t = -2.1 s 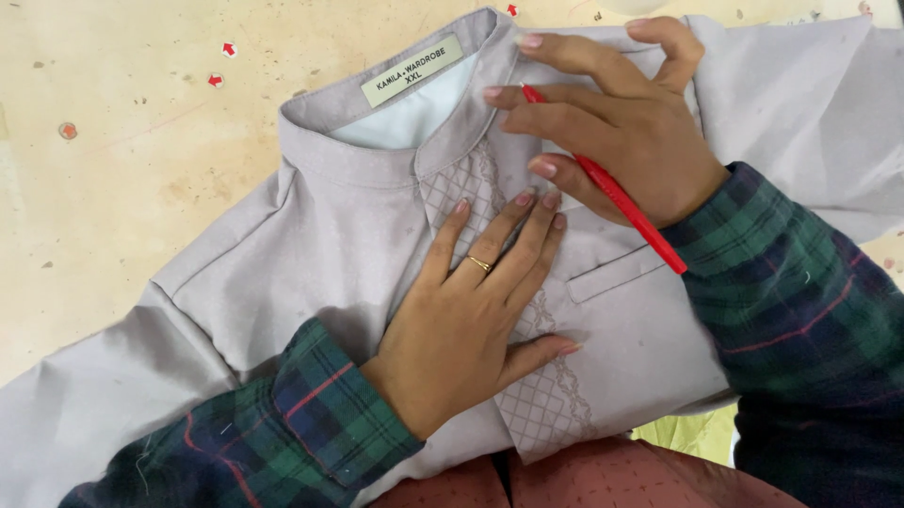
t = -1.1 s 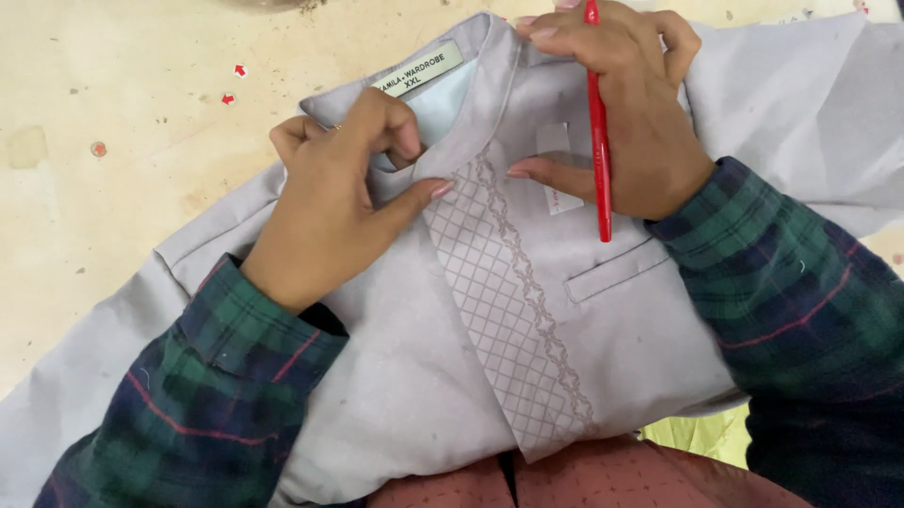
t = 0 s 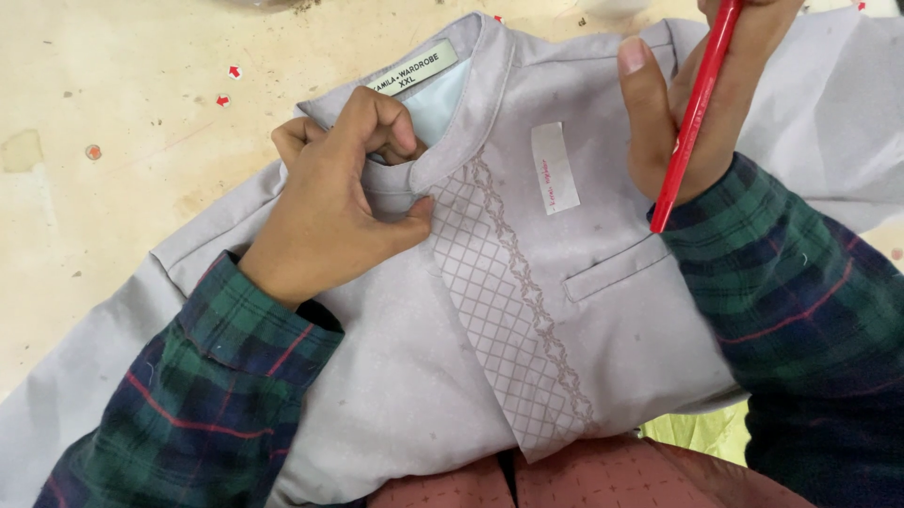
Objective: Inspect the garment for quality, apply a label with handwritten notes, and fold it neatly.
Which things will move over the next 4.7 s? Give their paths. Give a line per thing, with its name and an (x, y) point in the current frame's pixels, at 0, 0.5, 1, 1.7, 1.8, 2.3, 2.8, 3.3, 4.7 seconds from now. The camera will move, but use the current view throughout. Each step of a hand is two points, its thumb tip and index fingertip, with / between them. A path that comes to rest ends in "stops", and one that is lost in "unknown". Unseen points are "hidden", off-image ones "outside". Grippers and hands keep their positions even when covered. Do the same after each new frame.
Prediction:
red pen: (696, 113) (696, 113) (695, 113) (670, 111) (666, 111) (581, 120) (593, 116) (604, 122) (547, 261)
left hand: (427, 215)/(400, 155) (426, 215)/(402, 155) (427, 215)/(400, 153) (427, 216)/(408, 157) (428, 216)/(409, 155) (427, 214)/(408, 154) (428, 210)/(473, 150) (428, 207)/(472, 132) (349, 124)/(344, 50)

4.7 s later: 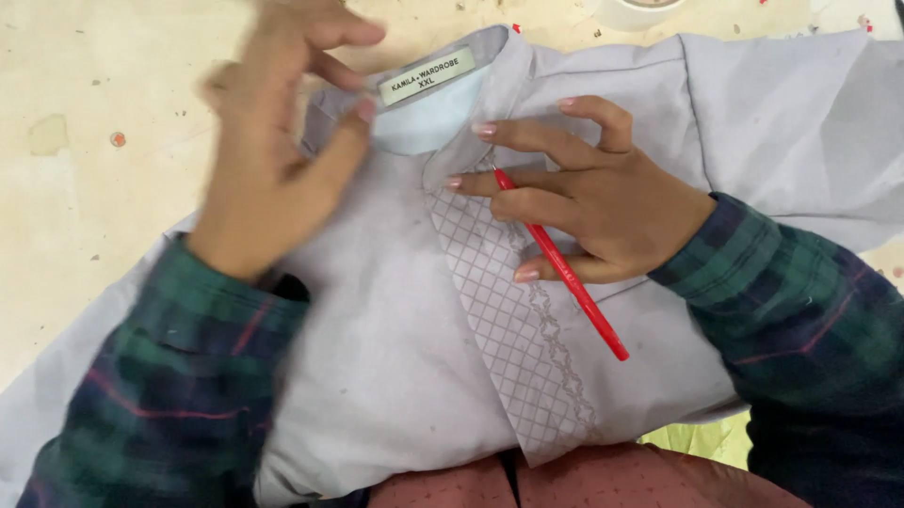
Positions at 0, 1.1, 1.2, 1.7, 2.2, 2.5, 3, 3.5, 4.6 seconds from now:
red pen: (561, 262) (559, 257) (561, 257) (681, 149) (602, 183) (583, 183) (594, 224) (603, 155) (625, 181)
left hand: (374, 122)/(375, 50) (358, 100)/(347, 120) (365, 96)/(351, 104) (495, 276)/(459, 208) (504, 276)/(470, 206) (503, 272)/(471, 209) (507, 275)/(471, 207) stops
right hand: (514, 276)/(507, 218) (510, 250)/(471, 192) (510, 255)/(467, 193) (633, 114)/(611, 93) (548, 146)/(507, 117) (536, 144)/(502, 114) (529, 190)/(484, 161) (558, 117)/(529, 68) (566, 140)/(529, 110)

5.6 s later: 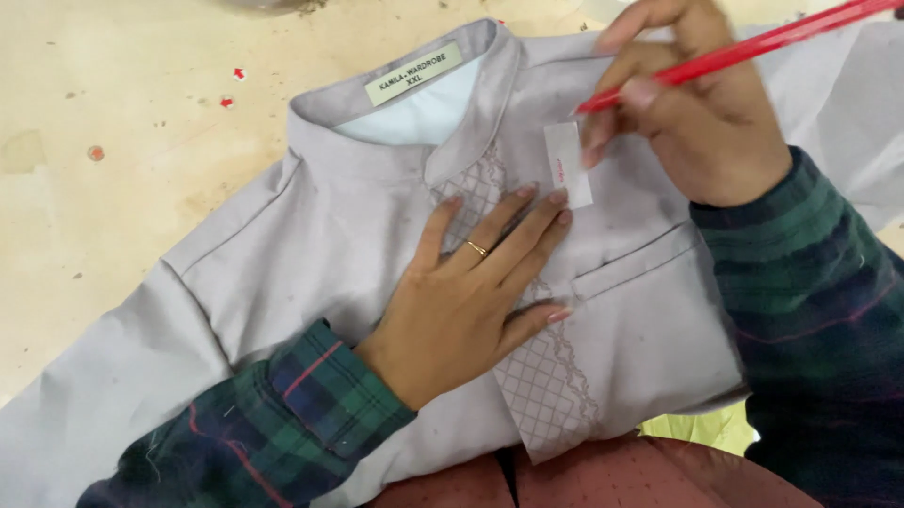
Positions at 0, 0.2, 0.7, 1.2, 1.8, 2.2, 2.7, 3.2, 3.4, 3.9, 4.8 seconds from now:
red pen: (742, 51) (704, 84) (671, 103) (696, 96) (675, 95) (667, 91) (671, 95) (674, 103) (679, 101) (676, 108) (678, 80)
right hand: (625, 84)/(610, 58) (554, 148)/(586, 155) (541, 158)/(601, 185) (549, 135)/(609, 174) (546, 133)/(605, 167) (540, 140)/(601, 170) (534, 155)/(597, 184) (532, 150)/(587, 184) (535, 146)/(590, 182) (539, 141)/(586, 177) (540, 126)/(597, 166)

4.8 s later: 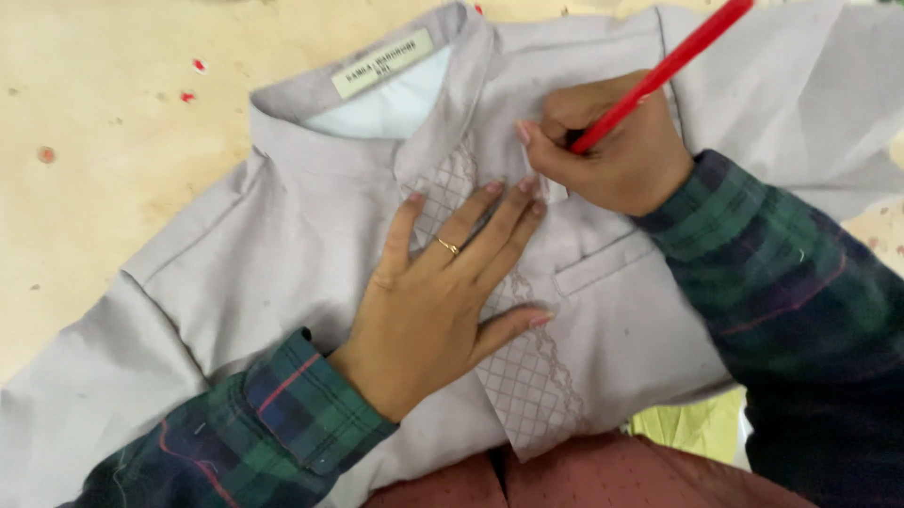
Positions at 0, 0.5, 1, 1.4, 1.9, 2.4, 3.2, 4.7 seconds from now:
red pen: (657, 76) (653, 82) (654, 75) (652, 69) (644, 72) (648, 85) (651, 100) (653, 97)
right hand: (519, 126)/(577, 165) (510, 122)/(564, 161) (513, 114)/(569, 155) (510, 106)/(572, 148) (512, 102)/(572, 144) (523, 148)/(589, 178) (516, 150)/(571, 184) (522, 121)/(584, 162)

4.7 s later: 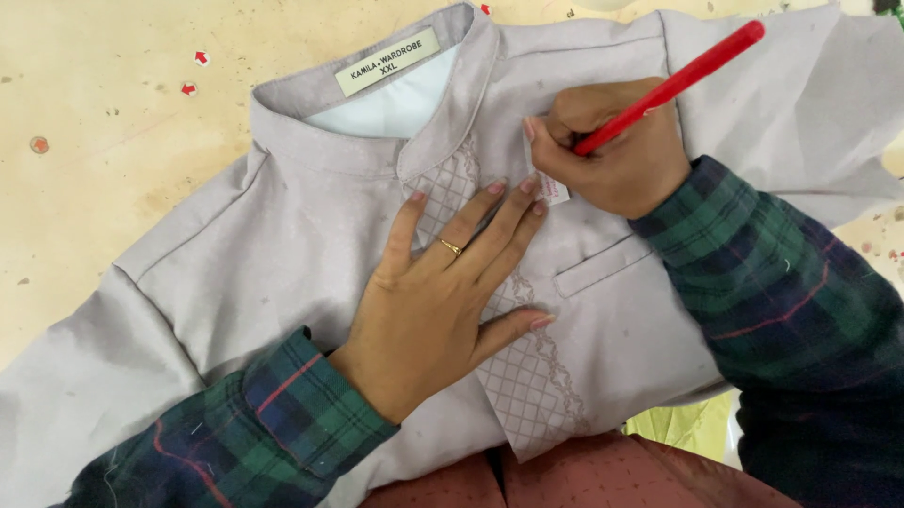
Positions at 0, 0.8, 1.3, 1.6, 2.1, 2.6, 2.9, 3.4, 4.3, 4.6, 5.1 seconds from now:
light grey collared shirt: (455, 265) (455, 265) (455, 265) (455, 265) (455, 265) (455, 265) (455, 265) (455, 265) (455, 265) (434, 265) (453, 298)
red pen: (664, 92) (663, 81) (656, 84) (653, 88) (746, 15) outside outside outside stops
white tape label with red writing: (551, 183) (551, 183) (551, 183) (551, 183) (551, 183) (551, 183) (551, 183) (557, 180) (668, 38) (536, 111) (487, 151)
left hand: (554, 316)/(541, 200) (554, 316)/(540, 201) (553, 314)/(541, 199) (554, 315)/(540, 202) (553, 316)/(540, 204) (558, 333)/(550, 225) (559, 336)/(549, 226) (559, 338)/(548, 233) (491, 225)/(514, 178) (377, 55)/(360, 64) (390, 180)/(433, 141)
right hand: (525, 116)/(588, 158) (527, 105)/(589, 151) (529, 99)/(590, 145) (529, 98)/(590, 146) outside/(646, 19) outside outside (562, 135)/(571, 130) outside (505, 49)/(493, 8) (449, 109)/(468, 93)

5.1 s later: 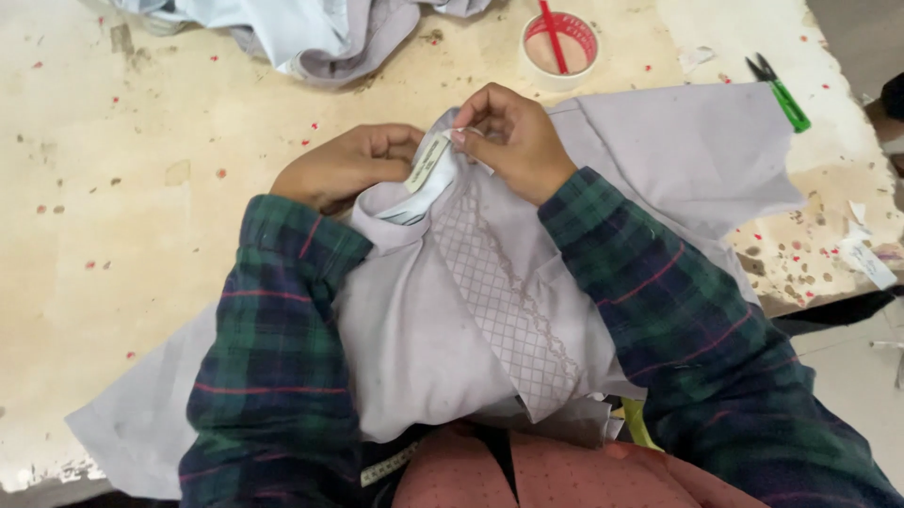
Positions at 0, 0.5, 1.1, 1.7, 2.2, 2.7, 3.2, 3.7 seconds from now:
white tape label with red writing: (466, 147) (451, 175) (409, 140) (413, 144) (420, 167) (416, 139) stops
left hand: (417, 180)/(444, 159) (415, 162)/(430, 157) (414, 150)/(430, 154) (414, 158)/(425, 160) (419, 162)/(435, 159) (421, 158)/(425, 172) (418, 158)/(424, 171) (428, 160)/(443, 161)
right hand: (451, 137)/(461, 126) (433, 159)/(431, 167) (425, 153)/(425, 158) (427, 159)/(425, 171) (435, 161)/(430, 162) (424, 136)/(434, 135) (421, 134)/(427, 141) (436, 116)/(423, 128)

